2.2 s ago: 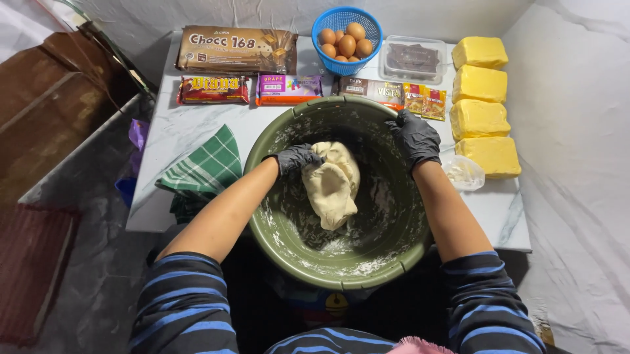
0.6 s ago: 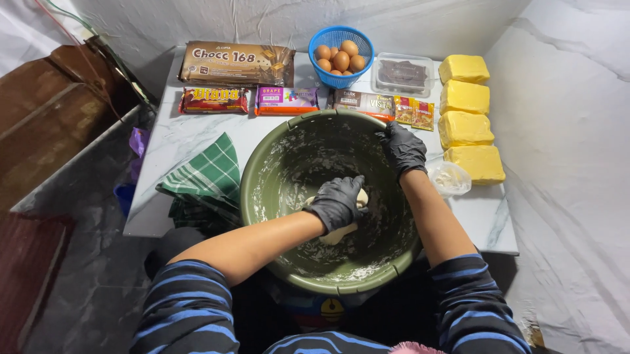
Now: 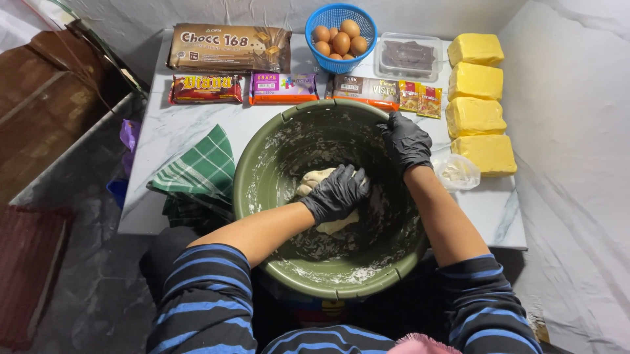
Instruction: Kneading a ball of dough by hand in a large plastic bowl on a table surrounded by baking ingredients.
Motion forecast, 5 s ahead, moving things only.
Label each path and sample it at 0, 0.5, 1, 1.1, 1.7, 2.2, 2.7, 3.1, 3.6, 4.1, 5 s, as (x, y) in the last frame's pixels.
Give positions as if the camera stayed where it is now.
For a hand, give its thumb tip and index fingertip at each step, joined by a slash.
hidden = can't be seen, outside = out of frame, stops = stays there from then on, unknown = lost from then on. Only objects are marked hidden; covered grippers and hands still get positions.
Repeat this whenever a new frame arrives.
ball of pale dough: (332, 199) (335, 177) (331, 181) (331, 183) (342, 202) (332, 192) (340, 184) (325, 206) (319, 206) (332, 187) (347, 175)
left hand: (364, 194)/(367, 180) (351, 151)/(346, 138) (338, 147)/(323, 147) (337, 135)/(325, 143) (355, 206)/(344, 191) (369, 181)/(361, 173) (363, 154)/(358, 155) (380, 208)/(365, 200) (357, 226)/(360, 202) (367, 170)/(358, 167) (326, 127)/(329, 146)

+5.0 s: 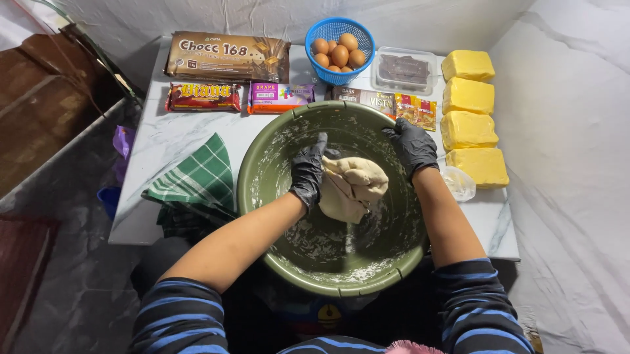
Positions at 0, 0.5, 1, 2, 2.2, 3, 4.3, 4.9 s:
ball of pale dough: (349, 188) (331, 201) (330, 196) (329, 199) (344, 209) (337, 191) (319, 216) (313, 215)
large green plastic bowl: (333, 198) (332, 199) (332, 199) (329, 209) (331, 211) (330, 202) stops
left hand: (329, 140)/(331, 159) (351, 209)/(356, 155) (355, 196)/(358, 177) (344, 186)/(334, 170) (357, 232)/(367, 190) (357, 174)/(351, 157) (351, 247)/(357, 200) (352, 236)/(346, 202)
right hand: (387, 129)/(394, 129) (385, 130)/(391, 130) (385, 131)/(393, 132) (376, 134)/(382, 135) (376, 135)/(382, 136) (384, 134)/(390, 135) (386, 132)/(393, 134) (387, 132)/(395, 136)

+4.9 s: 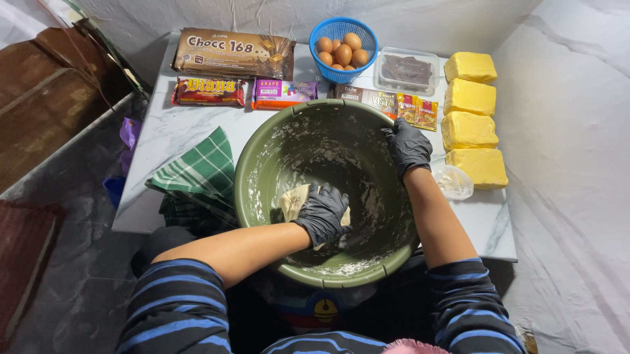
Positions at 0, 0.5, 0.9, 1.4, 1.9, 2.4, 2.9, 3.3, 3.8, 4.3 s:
ball of pale dough: (311, 207) (319, 194) (324, 178) (326, 182) (322, 222) (326, 205) (330, 184) (325, 181) (342, 188) (359, 201)
left hand: (349, 229)/(344, 196) (355, 178)/(345, 175) (355, 145)/(344, 145) (340, 140)/(331, 146) (364, 253)/(371, 201) (364, 214)/(353, 196) (363, 153)/(348, 156) (336, 129)/(323, 135) (346, 169)/(325, 170) (379, 225)/(375, 210)

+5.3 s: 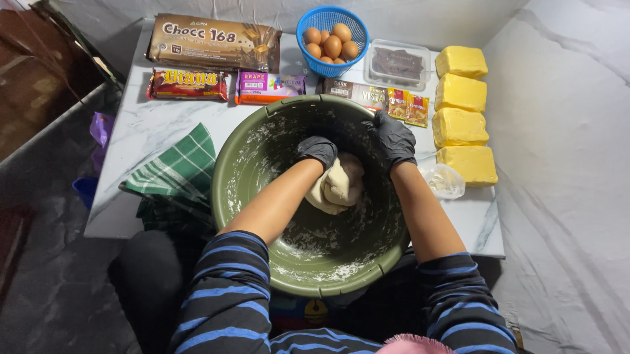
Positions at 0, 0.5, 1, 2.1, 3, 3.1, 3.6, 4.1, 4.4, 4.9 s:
ball of pale dough: (335, 183) (319, 184) (317, 181) (318, 203) (319, 192) (319, 189) (324, 182) (314, 197) (307, 202) (309, 186)
left hand: (323, 173)/(316, 174) (295, 174)/(284, 175) (358, 185)/(353, 167) (313, 186)/(302, 189) (363, 186)/(356, 180) (362, 184)/(351, 173) (360, 161)/(349, 156) (330, 204)/(320, 196) (328, 213)/(319, 206) (345, 193)/(338, 191)

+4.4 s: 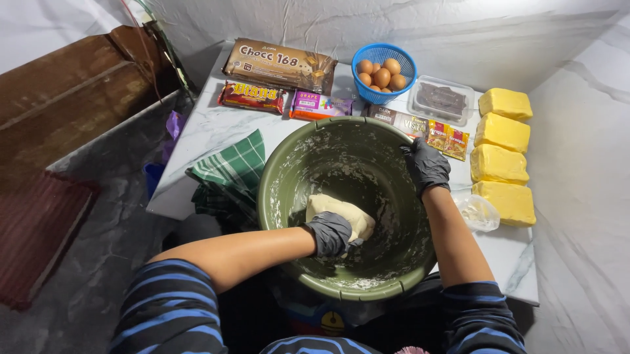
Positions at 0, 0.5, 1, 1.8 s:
ball of pale dough: (340, 216) (344, 201) (351, 195) (355, 211)
left hand: (358, 230)/(350, 222) (378, 212)/(371, 209) (385, 182)/(380, 181) (381, 198)/(360, 185)

